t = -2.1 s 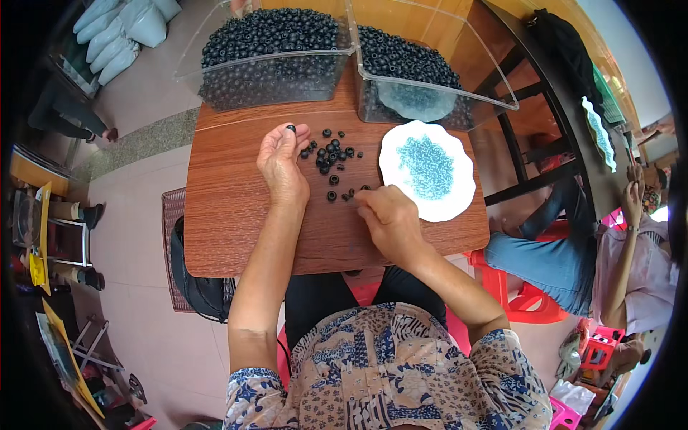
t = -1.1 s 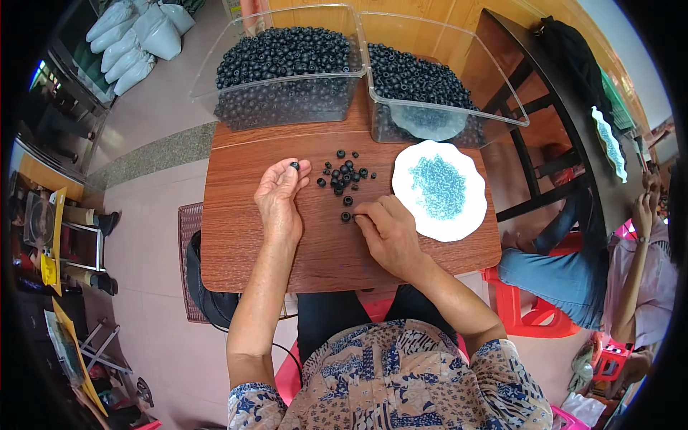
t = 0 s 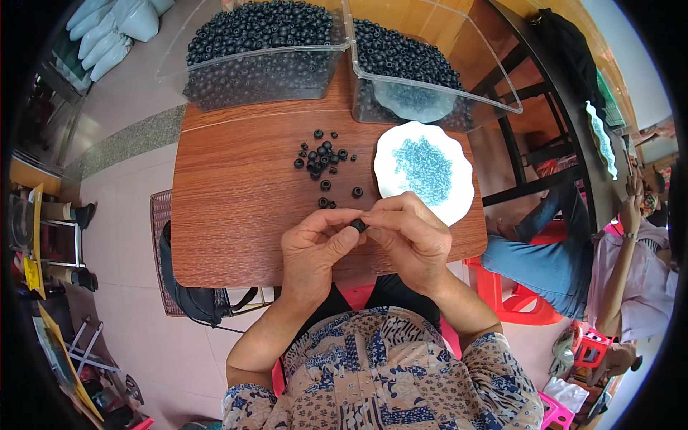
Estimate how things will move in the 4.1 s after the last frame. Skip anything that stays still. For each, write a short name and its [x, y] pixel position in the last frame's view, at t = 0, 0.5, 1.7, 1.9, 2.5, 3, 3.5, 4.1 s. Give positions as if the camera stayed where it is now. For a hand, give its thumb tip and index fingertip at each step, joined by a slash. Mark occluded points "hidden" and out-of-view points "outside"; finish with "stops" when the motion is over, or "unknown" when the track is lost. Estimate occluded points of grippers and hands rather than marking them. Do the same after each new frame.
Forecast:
large black bead: [357, 225] [359, 227] [366, 220] stops
left hand: [355, 232]/[357, 213] [360, 232]/[361, 217] [363, 223]/[367, 211] [363, 219]/[367, 208] unknown
right hand: [368, 230]/[367, 216] [380, 228]/[372, 219] [380, 223]/[373, 216] [377, 223]/[375, 211] [383, 216]/[380, 209] [383, 213]/[379, 207] [378, 214]/[369, 208] [369, 225]/[370, 201]

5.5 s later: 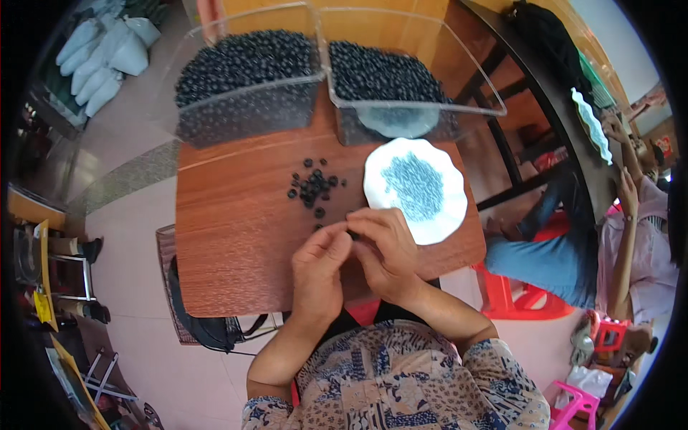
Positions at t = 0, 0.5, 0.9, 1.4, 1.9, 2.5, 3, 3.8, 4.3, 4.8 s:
large black bead: hidden hidden hidden hidden hidden hidden [400, 71] [365, 215] [370, 224] [359, 233]
tiny translucent blue insert: hidden hidden hidden hidden hidden hidden hidden [389, 211] [377, 226] [368, 234]
left hand: [347, 236]/[353, 225] [308, 190]/[304, 176] [214, 82]/[201, 50] [343, 219]/[346, 206] [378, 76]/[381, 72] [369, 84]/[372, 82] [401, 68]/[402, 64] [356, 210]/[371, 203] [361, 222]/[370, 214] [350, 231]/[361, 222]
right hand: [358, 241]/[360, 223] [377, 242]/[381, 213] [425, 209]/[423, 200] [415, 220]/[408, 215] [408, 225]/[410, 218] [416, 217]/[410, 202] [421, 208]/[418, 199] [395, 214]/[394, 205] [383, 230]/[385, 223] [373, 241]/[373, 232]

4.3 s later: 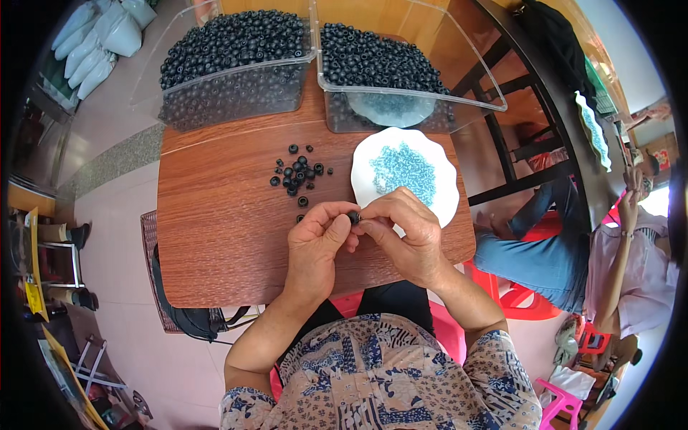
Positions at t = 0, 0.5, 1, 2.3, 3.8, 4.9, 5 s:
large black bead: [353, 217] [341, 227] [359, 212] hidden [352, 223] [319, 251] [320, 251]
left hand: [343, 215]/[353, 207] [331, 224]/[344, 215] [356, 217]/[356, 205] [378, 182]/[370, 176] [343, 220]/[356, 212] [312, 253]/[320, 245] [312, 253]/[320, 245]
right hand: [366, 224]/[368, 218] [356, 235]/[355, 226] [365, 234]/[368, 224] [399, 215]/[401, 209] [369, 229]/[364, 219] [341, 172]/[338, 165] [342, 172]/[338, 165]

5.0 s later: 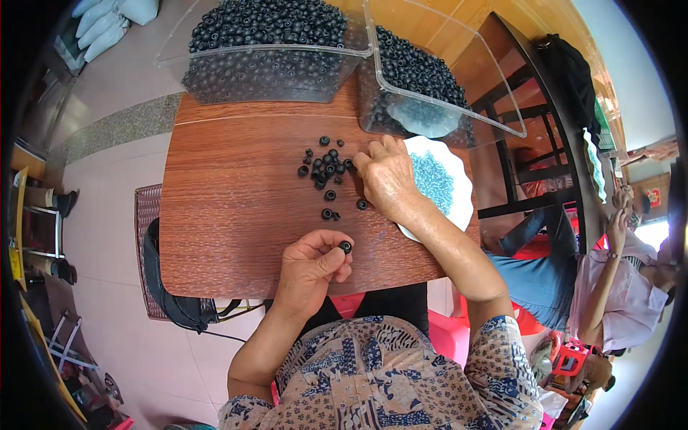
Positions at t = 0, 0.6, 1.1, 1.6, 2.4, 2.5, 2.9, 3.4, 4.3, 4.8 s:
large black bead: [345, 247] [347, 243] [350, 238] [354, 239] [354, 236] [355, 233] [358, 230] [364, 235] hidden hidden
small black plug: hidden [370, 216] [362, 234] [361, 240] hidden hidden hidden hidden hidden hidden
left hand: [339, 249]/[344, 242] [342, 245]/[347, 238] [344, 243]/[349, 229] [349, 244]/[353, 230] [349, 238]/[356, 229] [349, 234]/[357, 226] [347, 231]/[356, 223] [347, 236]/[355, 229] [349, 240]/[348, 233] [255, 19]/outside
right hand: [366, 171]/[365, 164] [374, 219]/[366, 210] [370, 236]/[364, 227] [365, 242]/[363, 232] [366, 245]/[363, 228] [364, 247]/[363, 226] [363, 240]/[367, 218] [364, 241]/[370, 223] [354, 252]/[360, 228] [409, 220]/[415, 206]

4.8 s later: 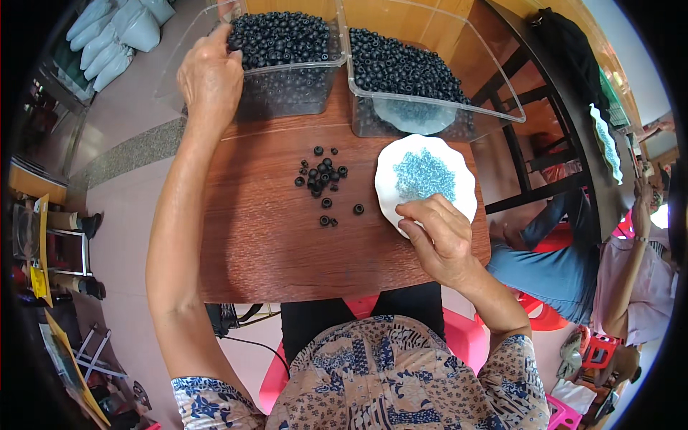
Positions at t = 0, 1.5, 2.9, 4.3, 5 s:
large black bead: [324, 220] [360, 238] [367, 256] stops
left hand: [237, 49]/[232, 30] [349, 239]/[359, 234] [354, 252]/[366, 244] [359, 260]/[369, 254] [358, 258]/[368, 252]
right hand: [405, 222]/[407, 207] [363, 249]/[363, 228] [367, 261]/[366, 245] [424, 207]/[422, 198] [429, 211]/[431, 201]

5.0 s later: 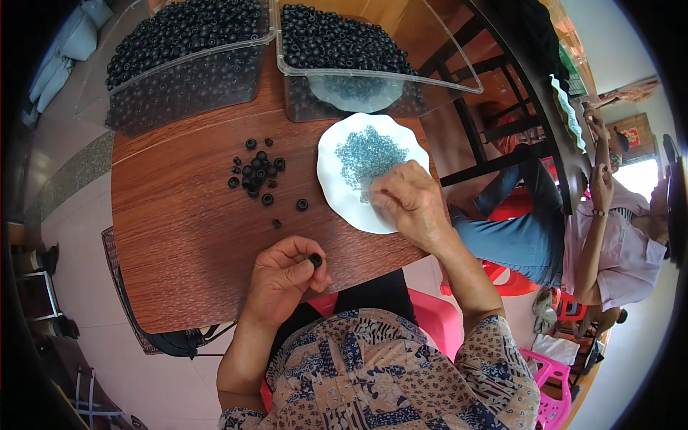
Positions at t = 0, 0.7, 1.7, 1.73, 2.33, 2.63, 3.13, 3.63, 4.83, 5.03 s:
large black bead: [315, 260] [343, 220] [349, 189] [348, 189] [354, 187] [355, 183] [347, 182] [354, 181] [331, 228] [324, 245]
left hand: [308, 264]/[319, 253] [347, 223]/[343, 210] [352, 197]/[346, 187] [352, 196]/[346, 186] [354, 194]/[351, 184] [356, 193]/[351, 183] [349, 188]/[344, 176] [355, 189]/[352, 175] [330, 234]/[329, 217] [321, 249]/[322, 233]
right hand: [380, 195]/[381, 184] [374, 206]/[372, 199] [371, 215]/[376, 208] [370, 214]/[375, 208] [369, 215]/[374, 206] [370, 215]/[375, 207] [368, 209]/[374, 200] [381, 201]/[387, 195] [345, 235]/[343, 225] [339, 249]/[336, 241]

